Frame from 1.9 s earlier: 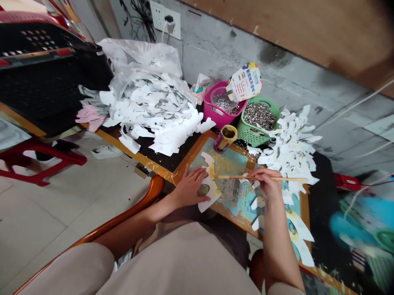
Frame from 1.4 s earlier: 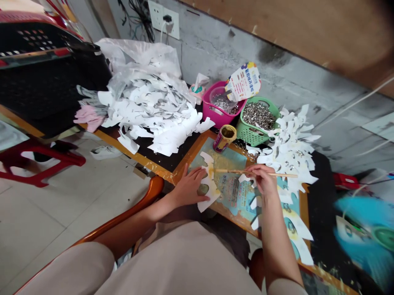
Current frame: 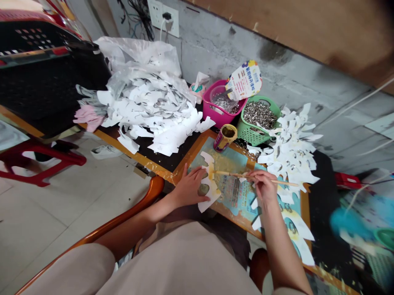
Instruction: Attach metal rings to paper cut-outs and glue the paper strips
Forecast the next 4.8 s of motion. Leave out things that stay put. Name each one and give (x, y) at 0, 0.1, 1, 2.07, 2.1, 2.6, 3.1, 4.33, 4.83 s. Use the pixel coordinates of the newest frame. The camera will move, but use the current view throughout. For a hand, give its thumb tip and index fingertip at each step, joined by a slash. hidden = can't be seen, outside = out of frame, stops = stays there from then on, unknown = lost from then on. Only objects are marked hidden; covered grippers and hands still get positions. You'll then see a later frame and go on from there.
long wooden glue brush: (255, 178) (255, 185) (246, 181) (243, 187) (244, 187) (247, 197) (239, 185) (256, 204) (254, 196)
left hand: (210, 199)/(209, 173) (210, 199)/(209, 173) (209, 199)/(209, 174) (210, 199)/(209, 173) (210, 199)/(209, 173) (209, 199)/(209, 173) (210, 199)/(209, 173) (204, 159)/(204, 161) (199, 169)/(199, 170)
right hand: (256, 177)/(253, 175) (254, 183)/(251, 181) (241, 180)/(237, 178) (239, 185)/(231, 180) (239, 185)/(231, 179) (242, 195)/(236, 192) (236, 185)/(229, 180) (250, 194)/(247, 194) (246, 185)/(242, 187)

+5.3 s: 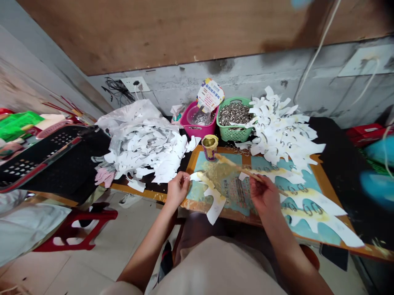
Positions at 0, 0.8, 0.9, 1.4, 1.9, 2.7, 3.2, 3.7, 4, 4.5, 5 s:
long wooden glue brush: (254, 185) (256, 177) (254, 177) (258, 181) (257, 176) (292, 189) (295, 188) (276, 157) (257, 144) (219, 170) (232, 163)
white scalloped paper strip: (214, 193) (208, 193) (208, 193) (207, 192) (205, 193) (180, 199) (195, 175) (187, 175) (184, 177) stops
left hand: (189, 178)/(189, 179) (191, 171)/(191, 172) (191, 171)/(191, 171) (193, 169)/(193, 169) (193, 173)/(195, 174) (186, 164)/(185, 152) (190, 150)/(190, 147) (189, 197)/(194, 193) (183, 199)/(189, 193) stops

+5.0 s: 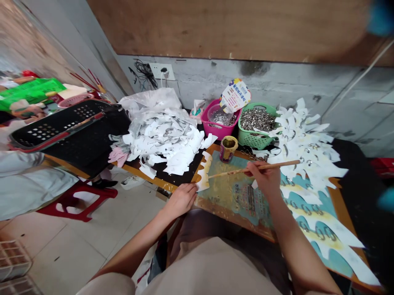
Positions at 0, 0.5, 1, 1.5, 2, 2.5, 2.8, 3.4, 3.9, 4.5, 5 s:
long wooden glue brush: (254, 169) (269, 133) (272, 136) (286, 141) (296, 152) (295, 155) (297, 148) (283, 179) (282, 154) (287, 167) (309, 158)
white scalloped paper strip: hidden hidden (180, 162) (223, 176) (231, 203) (232, 194) stops
purple and yellow glue cup: (228, 148) (228, 148) (228, 148) (228, 148) (228, 148) (228, 148) (228, 147) (235, 146) (236, 148) (251, 151) (246, 147)
left hand: (196, 194)/(199, 191) (181, 176)/(186, 167) (182, 151)/(181, 147) (228, 192)/(229, 185) (231, 190)/(228, 185) (226, 174)/(231, 174) (229, 158)/(220, 142) (233, 152)/(226, 135) (233, 153)/(227, 136) (244, 156)/(247, 140) (241, 150)/(237, 133)
right hand: (249, 164)/(248, 168) (254, 131)/(255, 139) (260, 131)/(259, 138) (272, 135)/(270, 142) (280, 143)/(278, 149) (286, 146)/(282, 152) (289, 139)/(283, 145) (258, 161)/(253, 162) (258, 148)/(256, 154) (274, 157)/(269, 158) (298, 148)/(289, 152)

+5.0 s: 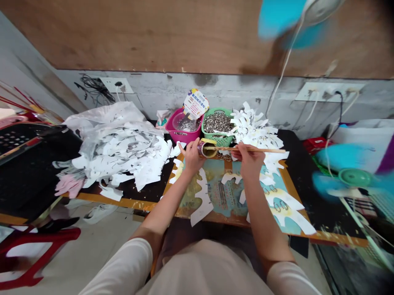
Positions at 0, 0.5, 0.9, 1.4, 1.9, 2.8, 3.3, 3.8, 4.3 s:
long wooden glue brush: (249, 150) (257, 140) (264, 122) (259, 118) (248, 194) (229, 234) (238, 231) (251, 203) (242, 183)
left hand: (206, 153)/(199, 138) (211, 153)/(198, 140) (209, 157)/(196, 141) (208, 156)/(199, 142) (207, 159)/(195, 143) (206, 216)/(205, 201) (204, 214)/(203, 200) stops
right hand: (240, 143)/(237, 147) (269, 134)/(262, 139) (276, 112)/(265, 118) (270, 108)/(263, 116) (241, 187)/(242, 187) (225, 228)/(217, 215) (239, 230)/(228, 221) (240, 200)/(240, 205) (235, 185)/(235, 186)

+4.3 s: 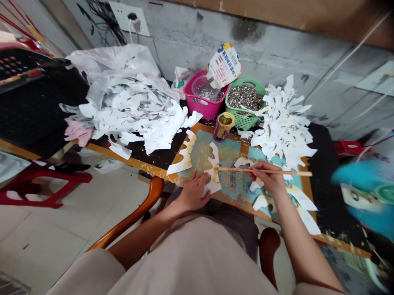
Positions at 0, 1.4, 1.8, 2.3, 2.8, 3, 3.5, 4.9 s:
long wooden glue brush: (263, 170) (266, 176) (268, 182) (283, 187) (277, 182) (277, 188) (276, 187) (263, 173)
right hand: (254, 171)/(253, 172) (255, 175)/(253, 178) (260, 179)/(259, 184) (263, 184)/(261, 189) (265, 177)/(261, 177) (266, 185)/(263, 186) (264, 185)/(262, 182) (257, 173)/(255, 171)

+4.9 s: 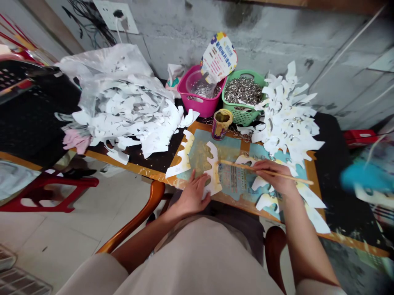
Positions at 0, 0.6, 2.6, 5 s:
long wooden glue brush: (265, 172) (264, 171) (342, 252) hidden
white scalloped paper strip: (214, 170) (214, 170) (219, 170) (223, 179)
left hand: (208, 193)/(212, 178) (207, 193)/(212, 178) (218, 192)/(219, 178) (218, 206)/(220, 190)
right hand: (259, 172)/(257, 170) (257, 174)/(254, 171) (325, 244)/(330, 253) unknown

